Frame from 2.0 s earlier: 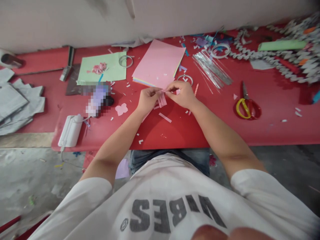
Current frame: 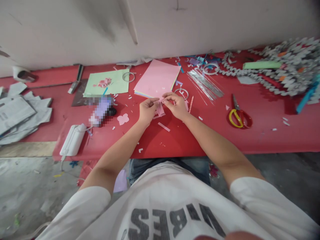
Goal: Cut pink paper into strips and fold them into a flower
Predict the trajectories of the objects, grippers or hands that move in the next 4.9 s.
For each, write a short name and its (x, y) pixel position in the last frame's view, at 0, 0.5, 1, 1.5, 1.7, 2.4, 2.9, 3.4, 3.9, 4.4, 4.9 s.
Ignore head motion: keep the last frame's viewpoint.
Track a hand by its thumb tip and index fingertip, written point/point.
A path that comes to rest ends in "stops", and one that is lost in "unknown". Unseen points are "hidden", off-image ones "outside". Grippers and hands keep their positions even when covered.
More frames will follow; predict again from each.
bunch of pink paper strips: (160, 109) (159, 108) (160, 109) (160, 109) (160, 110) (161, 108) (152, 101) (151, 101) (152, 102) (154, 103) (157, 107)
left hand: (159, 102)/(159, 99) (160, 103)/(160, 100) (160, 103)/(160, 100) (159, 103)/(159, 100) (159, 103)/(159, 100) (158, 100)/(156, 99) (148, 91)/(143, 92) (148, 92)/(143, 92) (149, 92)/(146, 99) (151, 93)/(146, 95) (155, 101)/(153, 98)
right hand: (164, 101)/(164, 103) (163, 101)/(163, 103) (164, 102)/(164, 104) (161, 101)/(162, 104) (161, 103)/(160, 105) (161, 104)/(161, 103) (162, 118)/(159, 112) (157, 115)/(158, 108) (156, 109)/(158, 104) (160, 105)/(160, 94) unknown

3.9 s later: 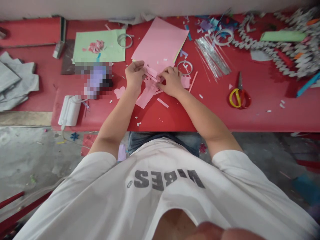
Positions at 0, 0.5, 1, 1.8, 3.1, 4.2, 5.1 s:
bunch of pink paper strips: (151, 74) (154, 76) (157, 81) (158, 81) (158, 83) (160, 83) (163, 84)
left hand: (149, 60)/(145, 69) (151, 63)/(145, 66) (155, 74)/(153, 70) (160, 67)/(155, 68) (159, 70)/(155, 70) (158, 75)/(157, 70) (163, 76)/(160, 73)
right hand: (156, 84)/(158, 78) (160, 79)/(161, 65) unknown

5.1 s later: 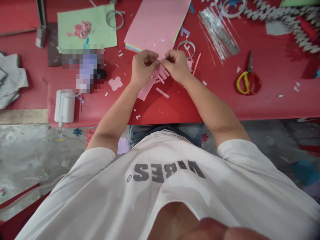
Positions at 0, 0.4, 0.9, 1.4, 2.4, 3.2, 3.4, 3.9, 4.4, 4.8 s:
bunch of pink paper strips: (162, 71) (157, 67) (158, 68) (162, 76) (164, 82) stops
thin white tape roll: (186, 50) (186, 50) (186, 50) (186, 50) (176, 38) (174, 42) (172, 47) (170, 51) stops
left hand: (161, 61)/(158, 57) (153, 57)/(146, 46) (152, 56)/(150, 48) (159, 68)/(159, 62) (169, 62)/(167, 51) (163, 68)/(161, 53) (161, 63)/(160, 55) (161, 65)/(159, 58) (161, 62)/(158, 57) (160, 62)/(161, 55)
right hand: (156, 58)/(167, 65) (153, 67)/(158, 62) (159, 56)/(162, 52) (188, 58)/(185, 55) (163, 55)/(167, 56) (161, 59)/(165, 61) (159, 62)/(164, 62) (158, 64)/(163, 65) (157, 63)/(163, 65) (158, 62)/(164, 64)

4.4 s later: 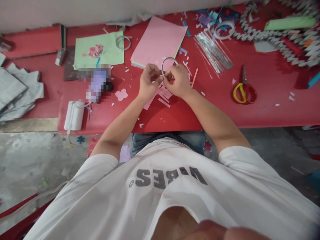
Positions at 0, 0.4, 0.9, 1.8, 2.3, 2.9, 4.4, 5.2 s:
left hand: (163, 77)/(160, 73) (162, 76)/(162, 71) (164, 76)/(164, 67) (158, 71)/(159, 75) (154, 62)/(153, 72) (160, 76)/(162, 68) (167, 82)/(169, 72) (167, 81)/(167, 71)
right hand: (159, 77)/(165, 79) (160, 76)/(165, 78) (160, 76)/(165, 77) (158, 74)/(163, 78) (176, 71)/(177, 73) (170, 69)/(173, 69) (169, 74)/(165, 75) (163, 71)/(165, 71)

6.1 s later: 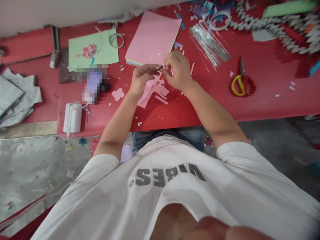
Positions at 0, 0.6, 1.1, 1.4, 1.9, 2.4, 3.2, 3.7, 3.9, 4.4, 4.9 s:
left hand: (156, 73)/(160, 68) (158, 76)/(162, 71) (157, 79)/(162, 67) (158, 78)/(162, 66) (159, 75)/(161, 67) (159, 82)/(160, 76) (158, 77)/(161, 70) (160, 80)/(162, 71) (160, 79)/(162, 69) (159, 79)/(163, 67) (159, 79)/(163, 66)
right hand: (156, 70)/(163, 70) (158, 74)/(165, 77) (162, 69)/(165, 73) (164, 69)/(167, 73) (161, 68)/(160, 66) (158, 75)/(159, 72) (159, 72)/(163, 70) (158, 71)/(165, 71) (159, 72)/(165, 70) (162, 67)/(169, 70) (164, 65)/(170, 71)

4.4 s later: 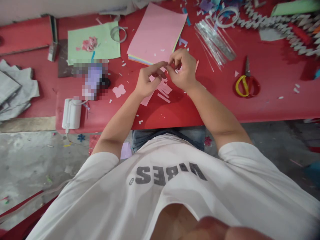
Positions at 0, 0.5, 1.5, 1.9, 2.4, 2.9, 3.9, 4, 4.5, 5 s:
left hand: (162, 76)/(166, 64) (162, 76)/(166, 62) (164, 75)/(167, 62) (164, 75)/(167, 63) (164, 76)/(167, 63) (165, 75)/(167, 61) (157, 70)/(165, 64) (161, 74)/(166, 62) (163, 80)/(168, 61) (163, 74)/(168, 60)
right hand: (167, 64)/(172, 67) (168, 61)/(174, 68) (166, 61)/(172, 68) (168, 63)/(173, 68) (167, 64)/(174, 69) (167, 63)/(174, 70) (162, 68)/(168, 68) (164, 66)/(168, 66) (164, 54)/(166, 64) (164, 54)/(167, 63)

